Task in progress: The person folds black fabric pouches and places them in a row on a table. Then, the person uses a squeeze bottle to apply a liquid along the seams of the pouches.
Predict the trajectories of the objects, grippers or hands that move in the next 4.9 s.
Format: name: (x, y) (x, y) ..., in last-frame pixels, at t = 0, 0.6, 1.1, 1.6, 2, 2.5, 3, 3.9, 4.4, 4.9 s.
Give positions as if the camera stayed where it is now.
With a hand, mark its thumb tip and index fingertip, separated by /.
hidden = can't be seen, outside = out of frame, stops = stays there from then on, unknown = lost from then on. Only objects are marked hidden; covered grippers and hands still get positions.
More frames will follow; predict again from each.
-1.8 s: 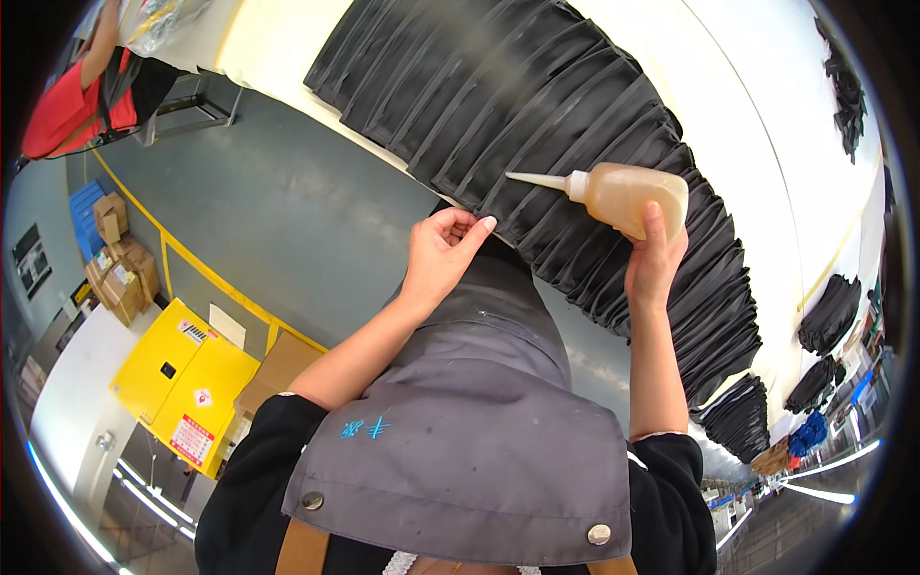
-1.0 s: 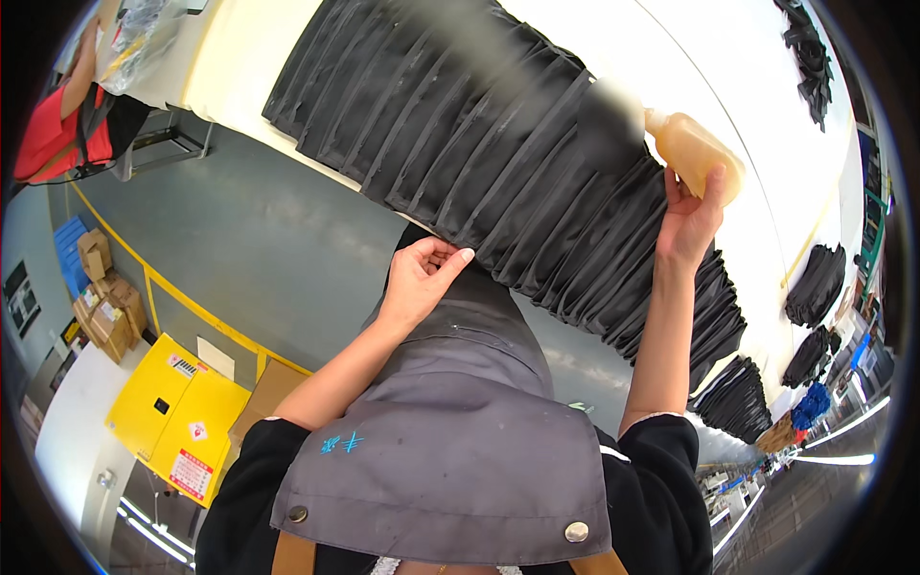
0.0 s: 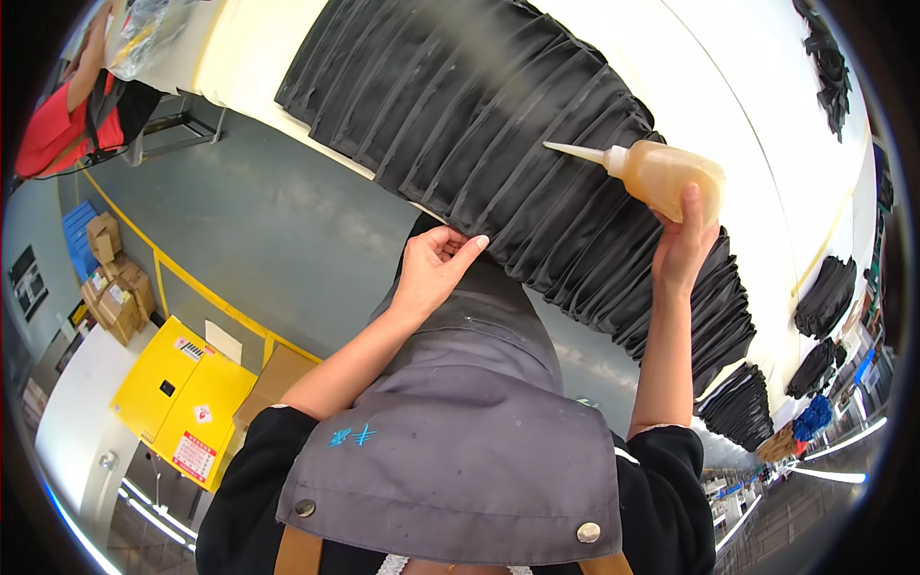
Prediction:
translucent squeeze bottle with long nozzle: (667, 180) (613, 225) (711, 200) (714, 182) (703, 179) (672, 199) (638, 232) (719, 196) (703, 201) (671, 230)
right hand: (695, 184)/(688, 166) (639, 230)/(636, 205) (744, 221)/(716, 190) (739, 198)/(730, 178) (729, 189)/(718, 172) (700, 204)/(687, 186) (662, 237)/(652, 218) (745, 213)/(737, 192) (729, 210)/(719, 189) (693, 237)/(685, 217)

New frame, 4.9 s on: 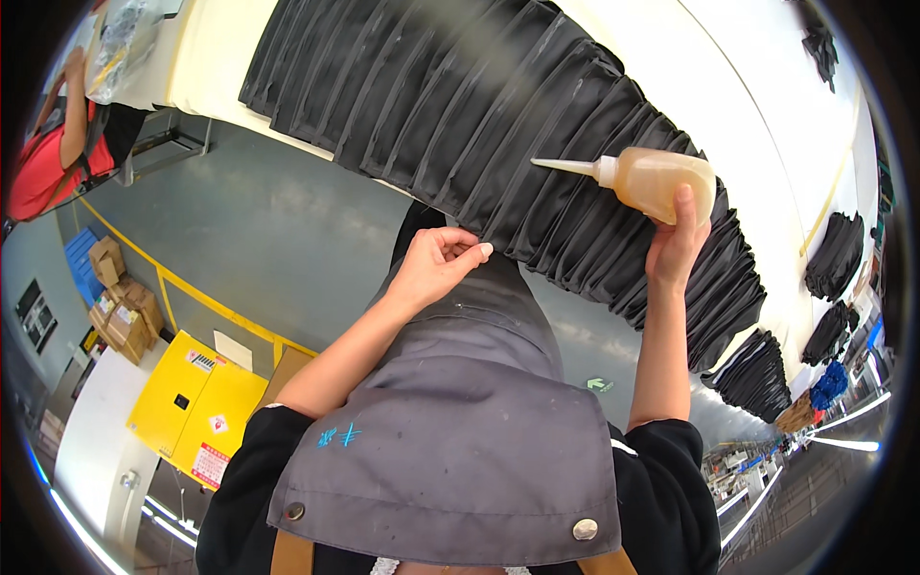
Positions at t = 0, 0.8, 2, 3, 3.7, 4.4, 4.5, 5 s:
translucent squeeze bottle with long nozzle: (660, 184) (704, 187) (676, 184) (732, 209) (719, 176) (681, 200) (675, 206) (645, 236)
right hand: (684, 188)/(674, 170) (741, 208)/(717, 178) (701, 187)/(689, 167) (757, 228)/(730, 189) (743, 189)/(734, 168) (707, 204)/(696, 183) (699, 209)/(687, 191) (670, 239)/(659, 214)

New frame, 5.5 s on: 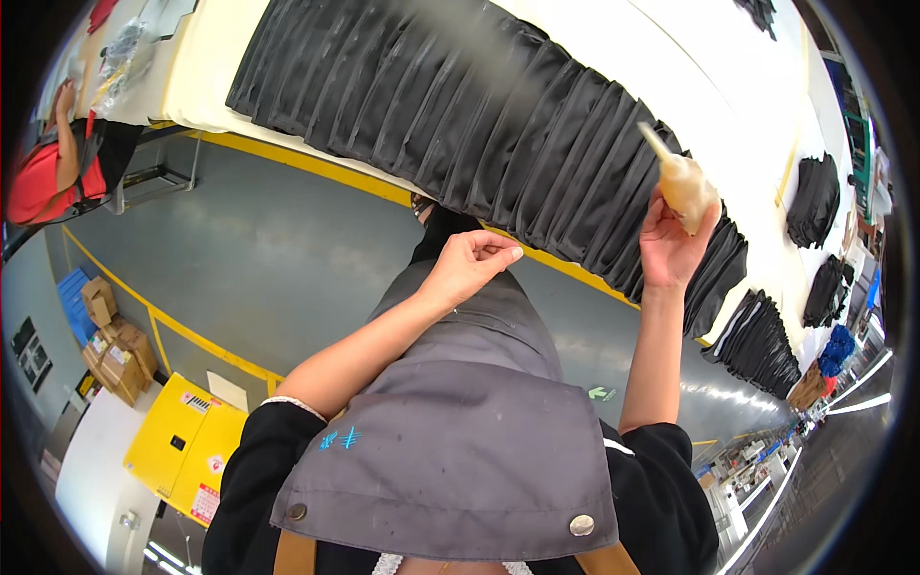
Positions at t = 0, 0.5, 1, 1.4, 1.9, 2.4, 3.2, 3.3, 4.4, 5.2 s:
translucent squeeze bottle with long nozzle: (687, 190) (680, 128) (671, 119) (661, 129) (642, 160) (620, 200) (691, 134) (691, 134) (640, 195) (706, 146)
left hand: (519, 252)/(514, 250) (523, 238)/(516, 245) (515, 236)/(510, 246) (514, 234)/(510, 245) (513, 233)/(510, 245) (513, 232)/(511, 243) (530, 243)/(521, 256) (530, 243)/(522, 256) (533, 242)/(524, 255) (545, 254)/(535, 262)
right hand: (715, 208)/(687, 179) (707, 138)/(694, 124) (694, 122)/(681, 111) (686, 129)/(672, 117) (664, 156)/(650, 144) (649, 196)/(633, 180) (715, 139)/(703, 127) (714, 138)/(702, 127) (663, 192)/(648, 179) (731, 153)/(717, 139)

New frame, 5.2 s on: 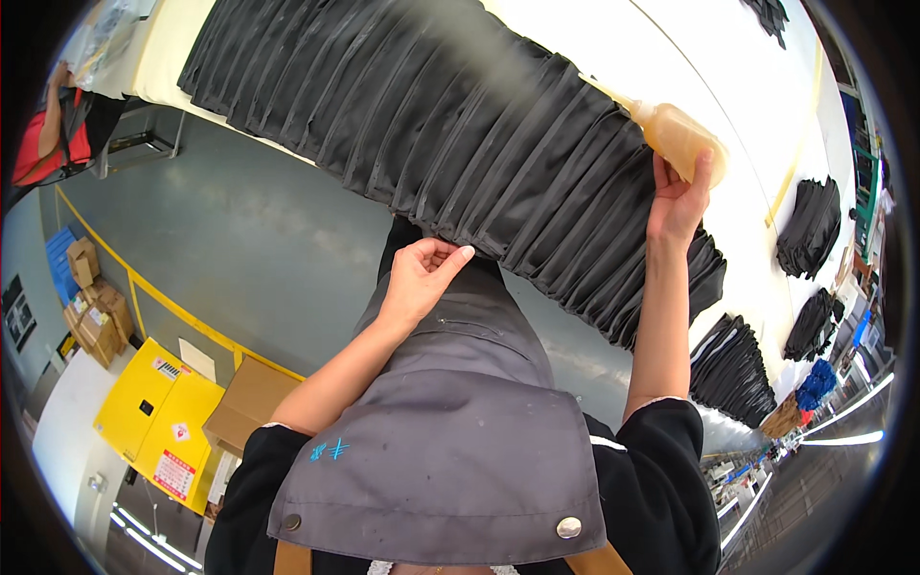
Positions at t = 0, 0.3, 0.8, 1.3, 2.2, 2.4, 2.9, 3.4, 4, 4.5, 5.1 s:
translucent squeeze bottle with long nozzle: (680, 141) (673, 127) (648, 157) (616, 194) (688, 147) (685, 142) (658, 168) (631, 197) (680, 207) (692, 177) (671, 187)
left hand: (468, 248)/(461, 256) (466, 246)/(460, 257) (465, 243)/(462, 256) (464, 243)/(463, 255) (479, 249)/(470, 261) (479, 249)/(469, 262) (479, 248)/(471, 261) (481, 249)/(472, 261) (495, 270)/(488, 271) (509, 273)/(499, 281) (505, 269)/(503, 278)
right hand: (709, 150)/(697, 136) (699, 134)/(689, 123) (674, 156)/(664, 142) (641, 192)/(631, 176) (714, 156)/(704, 143) (710, 149)/(701, 138) (683, 169)/(673, 155) (656, 197)/(645, 181) (711, 221)/(685, 196) (718, 187)/(706, 170) (697, 188)/(685, 172)

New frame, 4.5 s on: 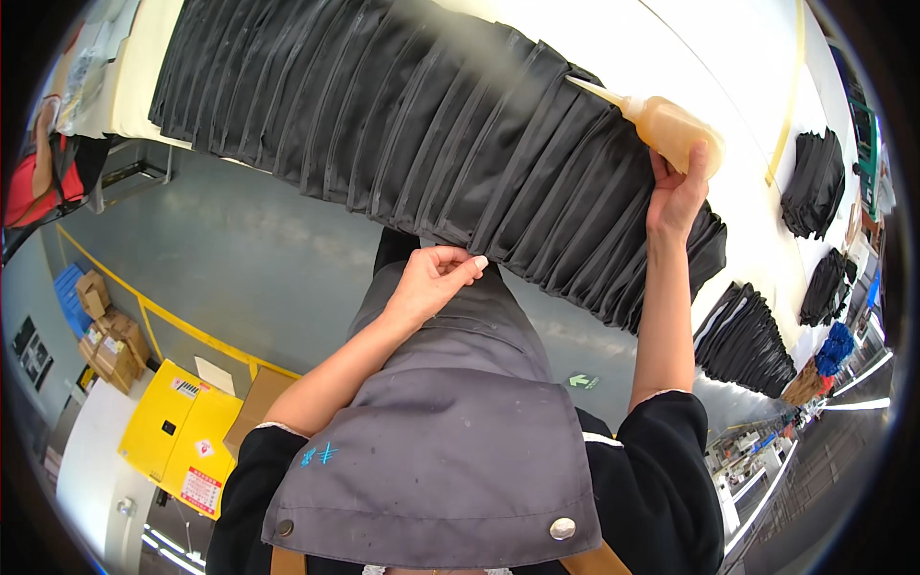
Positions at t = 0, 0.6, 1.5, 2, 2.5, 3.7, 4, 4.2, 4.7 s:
translucent squeeze bottle with long nozzle: (674, 135) (652, 149) (613, 203) (699, 180) (692, 145) (641, 203) (618, 224) (642, 231) (692, 212)
left hand: (484, 259)/(477, 269) (479, 256)/(481, 265) (482, 255)/(481, 265) (496, 267)/(487, 268) (496, 257)/(486, 269) (499, 257)/(489, 269) (499, 259)/(491, 267) (500, 265)/(492, 268) (519, 267)/(512, 263)
right hand: (703, 142)/(690, 127) (679, 146)/(667, 131) (636, 201)/(627, 183) (720, 195)/(689, 161) (718, 153)/(709, 138) (665, 205)/(654, 187) (643, 223)/(638, 201) (677, 232)/(648, 209) (717, 234)/(700, 206)

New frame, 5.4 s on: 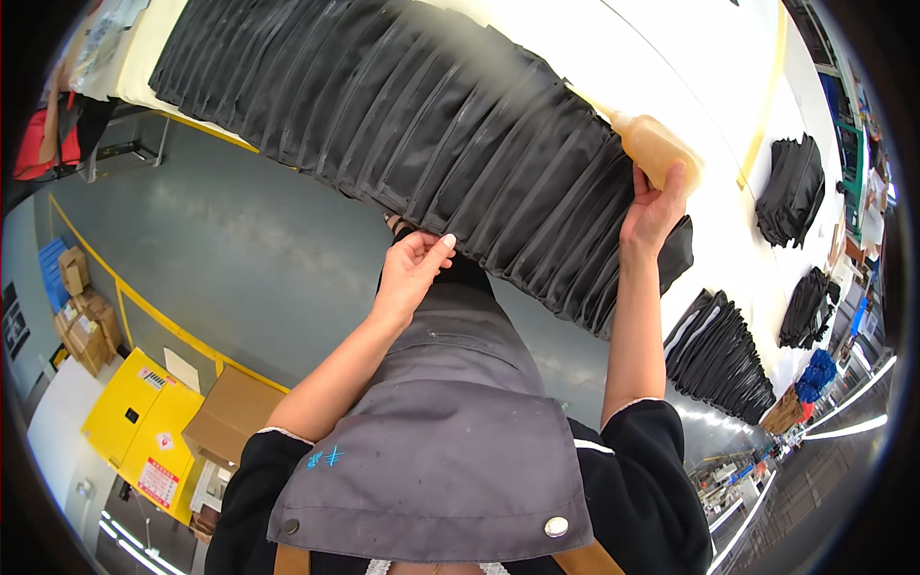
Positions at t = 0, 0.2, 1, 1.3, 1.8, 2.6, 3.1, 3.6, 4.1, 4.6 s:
translucent squeeze bottle with long nozzle: (657, 151) (654, 150) (611, 177) (589, 203) (661, 194) (654, 164) (628, 190) (592, 228) (681, 191) (672, 176)
left hand: (452, 236)/(451, 247) (451, 236)/(450, 246) (452, 234)/(451, 246) (453, 233)/(452, 245) (471, 255)/(463, 255) (478, 252)/(469, 256) (478, 250)/(467, 259) (479, 250)/(468, 257) (492, 271)/(478, 268) (491, 266)/(482, 268)
right hand: (682, 164)/(675, 149) (678, 159)/(670, 145) (636, 177)/(626, 164) (613, 204)/(605, 188) (686, 203)/(650, 178) (678, 167)/(669, 155) (654, 190)/(642, 175) (618, 226)/(607, 211) (708, 206)/(685, 186) (697, 184)/(686, 170)

